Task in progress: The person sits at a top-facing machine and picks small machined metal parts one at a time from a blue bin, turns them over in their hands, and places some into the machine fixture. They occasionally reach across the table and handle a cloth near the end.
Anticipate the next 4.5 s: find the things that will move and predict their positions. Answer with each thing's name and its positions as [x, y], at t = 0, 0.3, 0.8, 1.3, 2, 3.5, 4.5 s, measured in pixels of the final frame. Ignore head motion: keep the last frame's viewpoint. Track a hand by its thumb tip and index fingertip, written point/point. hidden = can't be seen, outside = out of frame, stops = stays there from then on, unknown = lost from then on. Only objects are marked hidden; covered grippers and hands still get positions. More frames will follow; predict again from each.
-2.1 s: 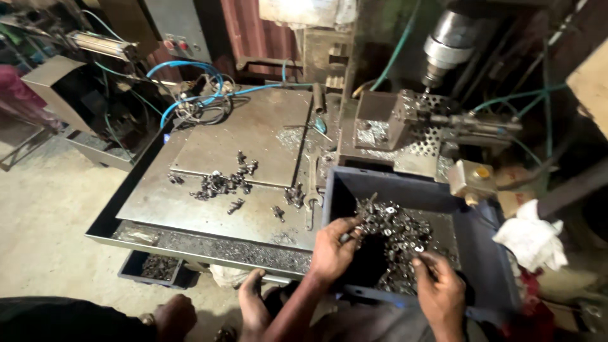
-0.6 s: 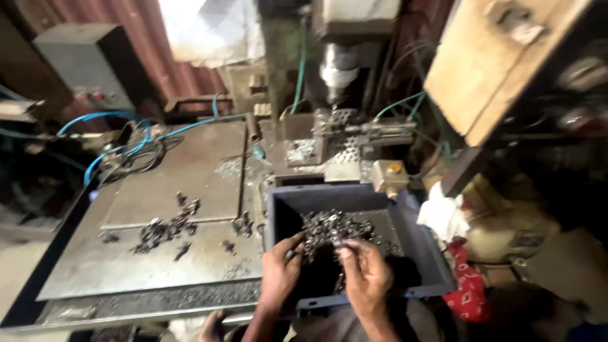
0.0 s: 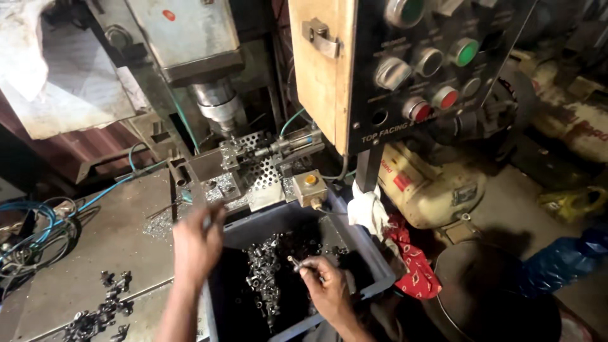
thin screwdriver with dark handle: [207, 219] [233, 161] [236, 197] [237, 270] hidden [225, 259] [203, 254]
small metal rocker part: [295, 263] [293, 265] [302, 261] [278, 227] hidden hidden hidden
left hand: [221, 213]/[221, 204] [228, 168]/[227, 170] [235, 203]/[236, 196] [236, 287]/[238, 270] [238, 287]/[236, 264] [235, 274]/[232, 259] [213, 277]/[205, 252]
right hand: [303, 271]/[304, 267] [301, 271]/[302, 267] [304, 266]/[303, 261] [287, 228]/[284, 226] [256, 159]/[257, 160] [270, 276]/[269, 246] [252, 286]/[251, 264]

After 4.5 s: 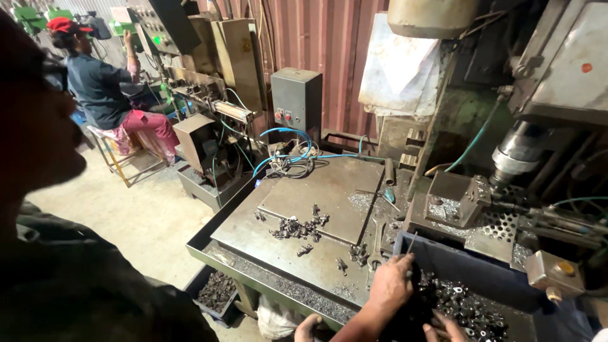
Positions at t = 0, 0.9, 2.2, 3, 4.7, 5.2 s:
thin screwdriver with dark handle: [408, 254] [301, 251] [375, 316] [300, 337] outside outside
left hand: [404, 277]/[410, 254] [301, 253]/[305, 249] [381, 328]/[382, 317] [301, 341]/[297, 324] outside outside
right hand: [420, 312]/[431, 295] [426, 340]/[437, 324] [424, 317]/[429, 304] [437, 321]/[439, 312] unknown

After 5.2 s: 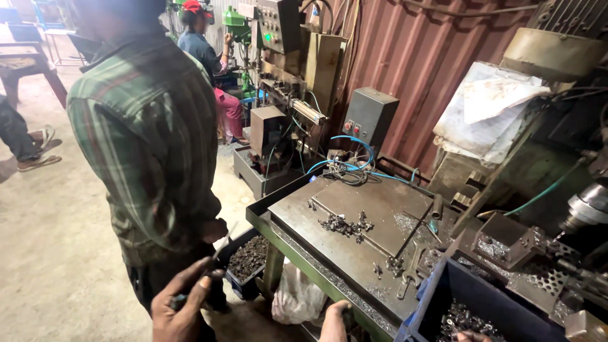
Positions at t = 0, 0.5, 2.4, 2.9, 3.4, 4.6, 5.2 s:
thin screwdriver with dark handle: [207, 265] [331, 301] [346, 253] [360, 229] [514, 267] [461, 300] [461, 300]
small metal rocker part: hidden hidden outside outside outside outside [549, 277]
left hand: [206, 282]/[207, 263] [325, 308]/[331, 299] [347, 259]/[353, 252] [368, 234]/[369, 224] [505, 272]/[511, 267] [451, 304]/[459, 301] [453, 305]/[460, 303]

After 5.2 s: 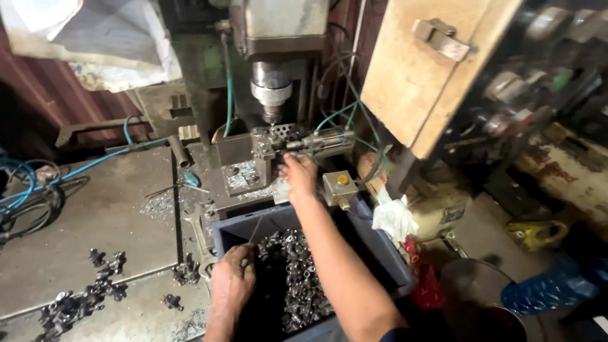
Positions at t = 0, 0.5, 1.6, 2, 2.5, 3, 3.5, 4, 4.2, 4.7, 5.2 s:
thin screwdriver with dark handle: [250, 244] [251, 243] [178, 297] [150, 295] [189, 303] [295, 270] [275, 265] [272, 282] [255, 248] [253, 143] [247, 140]
small metal rocker part: hidden hidden hidden hidden hidden [306, 271] [318, 255] [374, 232] [380, 237] [376, 236] [371, 238]
left hand: [248, 257]/[252, 247] [248, 258]/[253, 241] [186, 302]/[178, 281] [159, 297]/[158, 298] [200, 304]/[191, 290] [300, 304]/[299, 275] [277, 309]/[273, 271] [273, 287]/[274, 272] [262, 244]/[262, 233] [263, 162]/[257, 166] [263, 160]/[258, 165]
right hand: [284, 153]/[288, 153] [284, 155]/[285, 148] [290, 295]/[294, 270] [290, 294]/[293, 273] [290, 293]/[292, 272] [303, 282]/[295, 268] [322, 261]/[319, 259] [377, 241]/[378, 235] [379, 243]/[381, 237] [376, 246]/[377, 239] [372, 247]/[372, 242]

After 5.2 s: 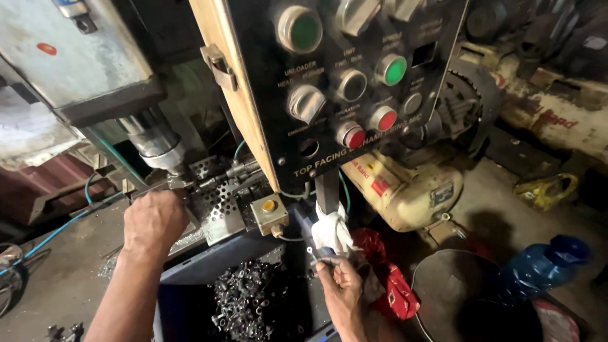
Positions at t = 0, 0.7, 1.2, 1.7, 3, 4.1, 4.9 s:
thin screwdriver with dark handle: [150, 190] [150, 188] [189, 305] [195, 296] [183, 292] outside [234, 335]
small metal rocker part: [318, 256] [317, 254] [304, 256] [217, 200] hidden hidden hidden
left hand: [172, 206]/[172, 212] [175, 203]/[178, 206] [196, 300]/[194, 287] [192, 306]/[193, 294] [184, 302]/[182, 283] outside [251, 331]/[243, 323]
right hand: [319, 266]/[320, 260] [319, 263]/[319, 259] [306, 257]/[306, 252] [219, 195]/[221, 192] [247, 283]/[256, 251] outside/[241, 317] [259, 331]/[256, 316]

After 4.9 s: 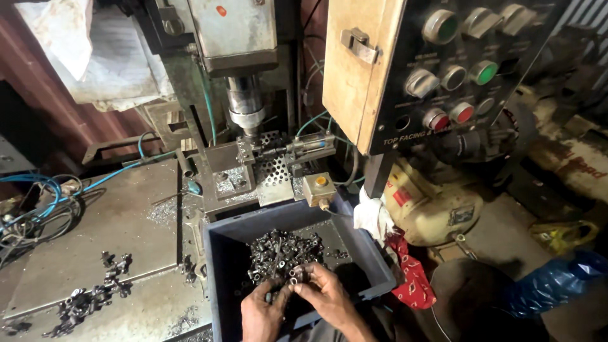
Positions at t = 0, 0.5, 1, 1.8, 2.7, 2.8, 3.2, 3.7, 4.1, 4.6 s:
thin screwdriver with dark handle: [274, 288] [273, 289] [270, 283] [247, 207] [230, 150] [226, 150] [227, 254] [240, 247] stops
small metal rocker part: [295, 277] [300, 274] [365, 235] [363, 241] [354, 244] [354, 242] [348, 234] [275, 169] [269, 155] hidden
left hand: [290, 287]/[281, 281] [288, 286]/[281, 282] [279, 285]/[274, 268] [250, 208]/[252, 202] [243, 166]/[239, 170] [244, 169]/[240, 169] [238, 249]/[235, 242] [240, 251]/[238, 243] [240, 251]/[240, 244] [242, 251]/[241, 237]
right hand: [297, 288]/[296, 275] [302, 284]/[301, 269] [362, 241]/[365, 232] [362, 247]/[364, 241] [357, 253]/[359, 246] [358, 253]/[359, 245] [350, 240]/[350, 234] [276, 169]/[277, 169] [272, 154]/[273, 157] [314, 183]/[319, 175]

